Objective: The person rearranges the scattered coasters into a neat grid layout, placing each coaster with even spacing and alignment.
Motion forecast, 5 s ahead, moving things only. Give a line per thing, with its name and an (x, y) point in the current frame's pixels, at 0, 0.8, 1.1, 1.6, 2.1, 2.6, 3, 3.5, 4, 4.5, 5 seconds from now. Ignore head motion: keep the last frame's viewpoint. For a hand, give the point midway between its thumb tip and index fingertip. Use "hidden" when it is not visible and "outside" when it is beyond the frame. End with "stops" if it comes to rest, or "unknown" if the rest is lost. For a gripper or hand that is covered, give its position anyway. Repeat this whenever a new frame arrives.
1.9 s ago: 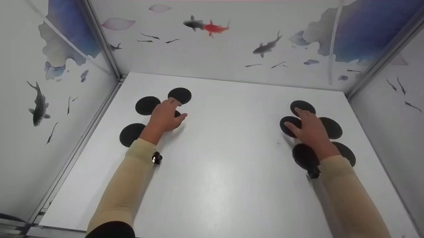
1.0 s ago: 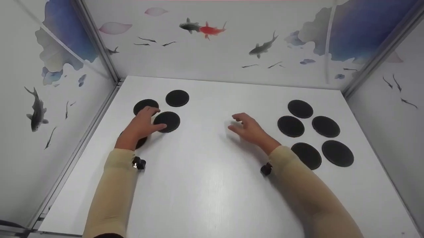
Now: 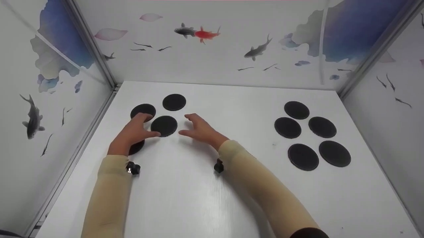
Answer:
round black coaster: (164, 126) (164, 126) (163, 126) (163, 126) (163, 125) (165, 126) (168, 123) (174, 119) (182, 116) (189, 114) (196, 110)
left hand: (160, 126) (162, 128) (163, 128) (166, 129) (166, 129) (167, 129) (169, 126) (175, 122) (182, 117) (190, 115) (197, 112)
right hand: (186, 124) (175, 126) (174, 126) (172, 127) (170, 128) (172, 127) (176, 125) (181, 122) (192, 117) (199, 115) (205, 112)

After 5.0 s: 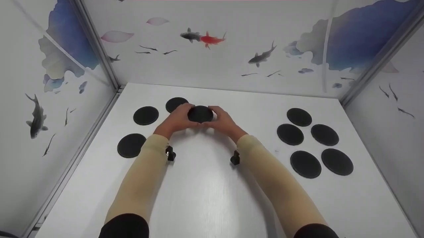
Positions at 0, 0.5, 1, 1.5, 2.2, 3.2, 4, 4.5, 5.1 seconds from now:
round black coaster: (200, 114) (205, 111) (207, 110) (208, 111) (209, 118) stops
left hand: (200, 116) (206, 113) (208, 112) (209, 113) (209, 121) (209, 123) (209, 124) (210, 124) (210, 127)
right hand: (209, 116) (213, 114) (215, 112) (216, 113) (215, 120) (214, 123) (213, 123) (215, 121) (222, 118)

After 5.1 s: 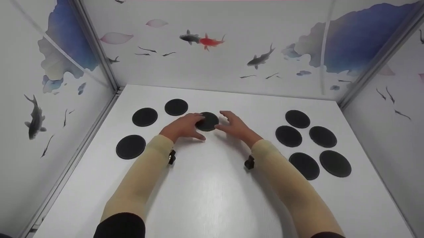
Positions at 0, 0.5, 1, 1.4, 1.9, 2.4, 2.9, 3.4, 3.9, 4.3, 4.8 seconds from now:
right hand: (221, 120) (228, 128) (245, 137) (269, 133) (287, 134) (290, 138) (290, 137) (290, 137) (289, 137) (289, 138) (285, 134)

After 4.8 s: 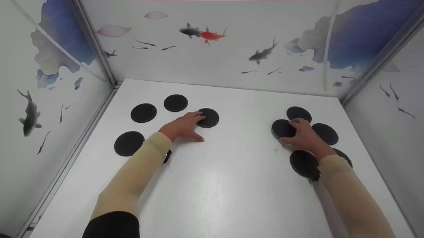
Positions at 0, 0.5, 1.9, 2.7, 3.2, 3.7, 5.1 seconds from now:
round black coaster: (285, 130) (278, 126) (253, 117) (243, 114) (236, 115) (232, 115) (231, 118)
right hand: (286, 132) (280, 128) (256, 119) (246, 117) (239, 117) (235, 117) (233, 120)

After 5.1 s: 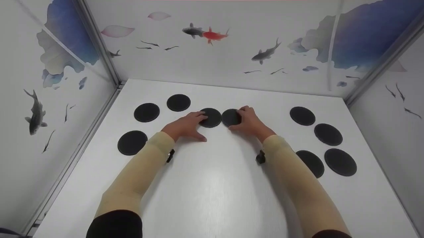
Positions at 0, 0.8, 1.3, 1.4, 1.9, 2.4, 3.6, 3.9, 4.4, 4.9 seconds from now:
right hand: (236, 120) (236, 121) (236, 121) (236, 121) (236, 122) (240, 121) (285, 142) (292, 148) (302, 159) (304, 163)

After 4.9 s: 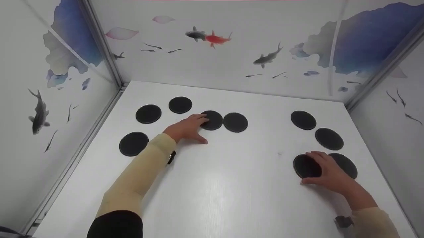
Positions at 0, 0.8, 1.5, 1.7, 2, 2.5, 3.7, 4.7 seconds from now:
round black coaster: (309, 168) (309, 168) (308, 168) (308, 168) (308, 167) (307, 162) (299, 146) (287, 135)
right hand: (305, 167) (307, 170) (308, 169) (307, 169) (307, 168) (307, 162) (298, 147) (288, 136)

